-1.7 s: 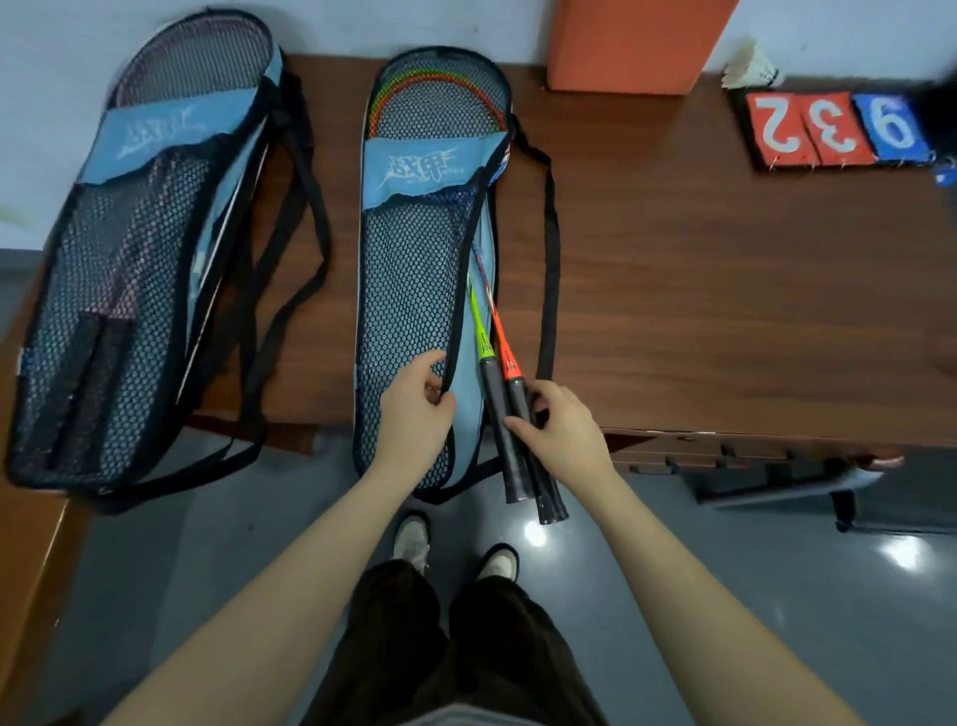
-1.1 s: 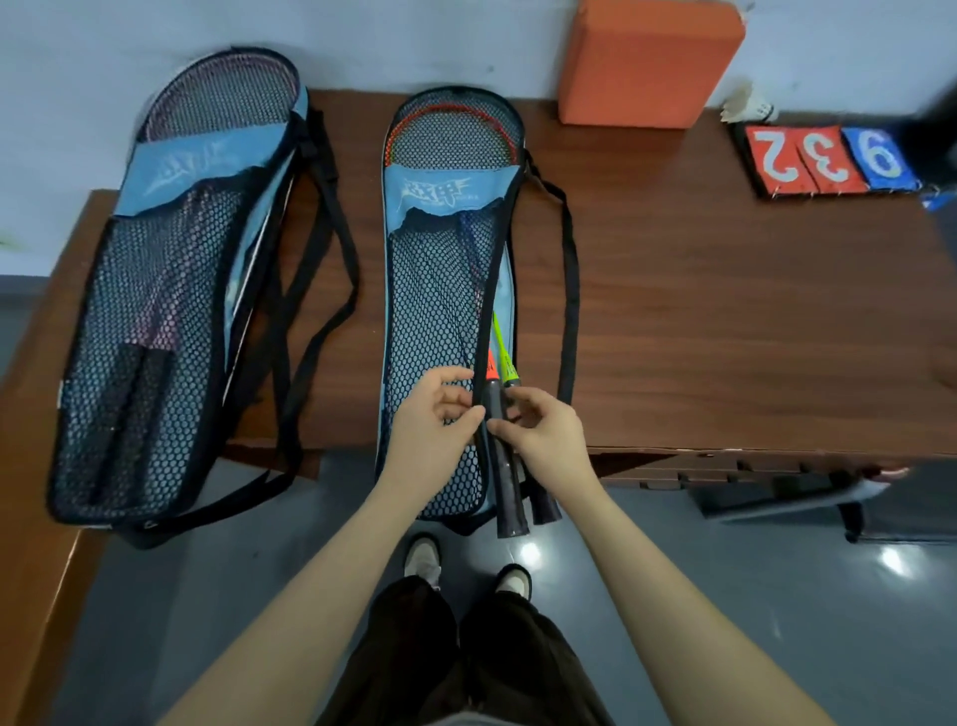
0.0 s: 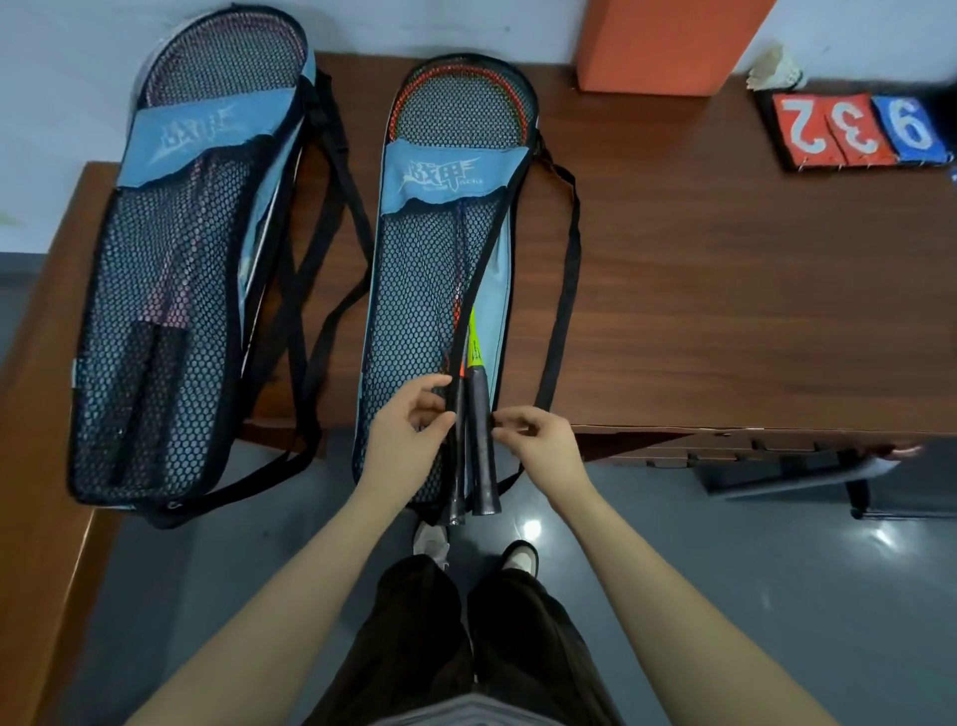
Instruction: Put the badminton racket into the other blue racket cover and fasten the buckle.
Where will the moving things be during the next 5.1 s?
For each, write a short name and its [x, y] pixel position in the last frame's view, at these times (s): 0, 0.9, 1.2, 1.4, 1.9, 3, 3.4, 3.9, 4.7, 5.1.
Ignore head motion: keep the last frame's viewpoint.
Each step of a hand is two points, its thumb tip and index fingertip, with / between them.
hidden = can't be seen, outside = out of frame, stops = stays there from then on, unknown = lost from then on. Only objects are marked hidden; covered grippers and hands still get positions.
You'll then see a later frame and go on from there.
blue mesh racket cover: [440, 275] [469, 274] [484, 281] [492, 272] [530, 259] [554, 276] [568, 269] [568, 266] [532, 235] [528, 244]
orange badminton racket: [458, 302] [489, 306] [502, 313] [515, 310] [603, 284] [681, 353] [724, 336] [684, 295] [559, 160] [554, 168]
neon green badminton racket: [473, 311] [500, 307] [505, 310] [519, 303] [558, 265] [582, 278] [588, 279] [590, 285] [554, 268] [562, 285]
left hand: [451, 415]/[454, 381] [527, 433]/[502, 367] [534, 426]/[520, 372] [530, 405]/[522, 360] [591, 363]/[587, 311] [581, 463]/[580, 451] [635, 456]/[644, 417] [616, 404]/[607, 368] [523, 227]/[519, 187] [525, 261]/[502, 245]
right hand: [495, 430]/[493, 420] [526, 411]/[523, 422] [553, 427]/[538, 431] [567, 456]/[552, 426] [638, 455]/[607, 412] [633, 453]/[653, 447] [638, 447]/[656, 447] [665, 410]/[668, 407] [569, 239]/[604, 219] [600, 258]/[601, 229]

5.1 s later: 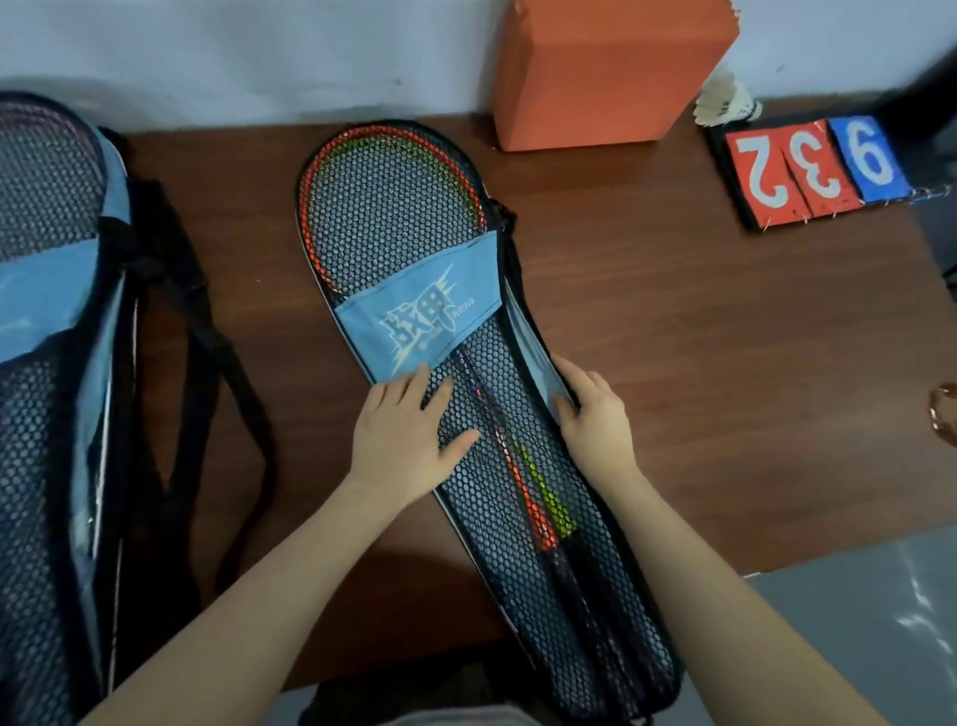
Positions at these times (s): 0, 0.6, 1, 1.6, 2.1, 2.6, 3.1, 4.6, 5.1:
blue mesh racket cover: [471, 389] [480, 397] [476, 373] [462, 366] [462, 400] [452, 410] [485, 414] [527, 404] [513, 397]
orange badminton racket: [501, 442] [524, 477] [526, 462] [529, 498] [524, 530] [525, 541] [562, 534] [603, 490] [573, 455]
neon green badminton racket: [522, 446] [548, 477] [545, 459] [545, 484] [547, 519] [546, 523] [582, 523] [625, 481] [594, 452]
left hand: [472, 429]/[439, 387] [469, 351]/[444, 355] [458, 229]/[463, 217] [438, 169]/[445, 168] [426, 204]/[427, 202] [410, 209]/[418, 208] [418, 196]/[418, 202] [525, 255]/[535, 228] [500, 276]/[506, 284]
right hand: [561, 396]/[557, 355] [514, 321]/[520, 303] [509, 275]/[505, 265] [480, 240]/[469, 241] [453, 237]/[460, 212] [464, 241]/[447, 234] [490, 262]/[487, 265] [590, 323]/[578, 325] [635, 376]/[626, 378]

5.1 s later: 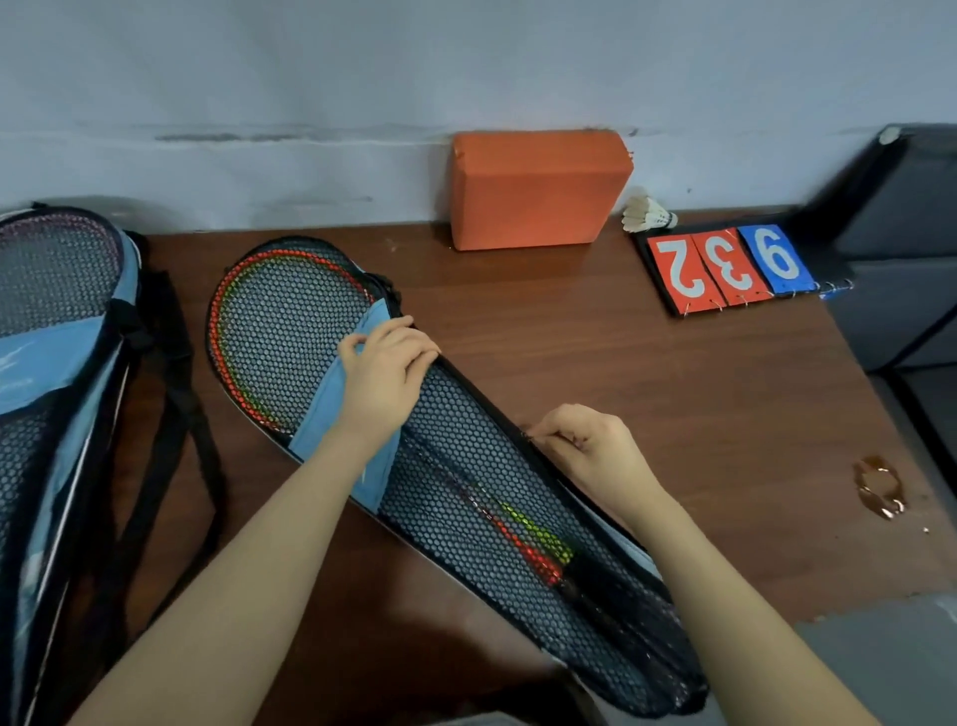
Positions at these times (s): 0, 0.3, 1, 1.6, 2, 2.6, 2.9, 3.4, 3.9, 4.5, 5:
blue mesh racket cover: [434, 457] [442, 466] [462, 469] [461, 466] [471, 448] [478, 439] [458, 436] [441, 448] [433, 469] [424, 507] [190, 651]
orange badminton racket: [486, 512] [497, 511] [495, 496] [482, 484] [498, 477] [505, 463] [489, 459] [476, 467] [467, 485] [445, 533] [203, 704]
neon green badminton racket: [505, 509] [511, 502] [509, 486] [490, 473] [509, 469] [515, 453] [503, 453] [490, 459] [482, 477] [458, 524] [232, 695]
left hand: [427, 352]/[435, 358] [475, 399]/[483, 385] [493, 405]/[493, 404] [601, 487]/[600, 492] [666, 510]/[652, 511] [668, 461]/[669, 465] [608, 484]/[601, 458] [512, 506]/[487, 464] [441, 515]/[391, 483] [373, 510]/[319, 487] [103, 643]/[3, 581]
right hand: [543, 440]/[532, 440] [548, 450]/[537, 450] [645, 505]/[638, 509] [678, 523]/[672, 527] [700, 521]/[692, 521] [716, 552]/[708, 550] [682, 516]/[674, 491] [596, 484]/[586, 470] [505, 447]/[491, 413] [467, 459]/[444, 429] [257, 596]/[252, 549]

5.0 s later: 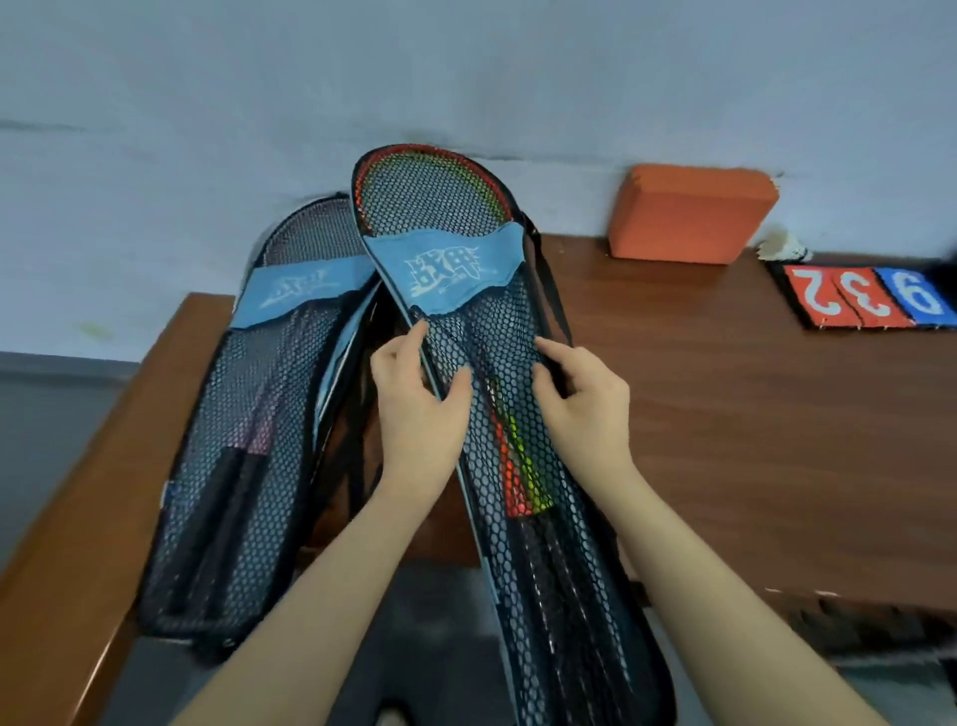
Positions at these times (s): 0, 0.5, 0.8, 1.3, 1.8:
blue mesh racket cover: [496, 389] [289, 412] [257, 386] [243, 376] [266, 384]
orange badminton racket: [496, 427] [278, 413] [246, 387] [228, 381] [259, 394]
neon green badminton racket: [514, 425] [297, 413] [264, 386] [243, 380] [273, 395]
left hand: [465, 359]/[422, 313] [227, 347]/[213, 300] [199, 336]/[193, 294] [198, 330]/[202, 294] [219, 371]/[216, 329]
right hand: [540, 365]/[539, 339] [346, 350]/[350, 323] [301, 332]/[308, 307] [288, 349]/[296, 326] [310, 378]/[322, 362]

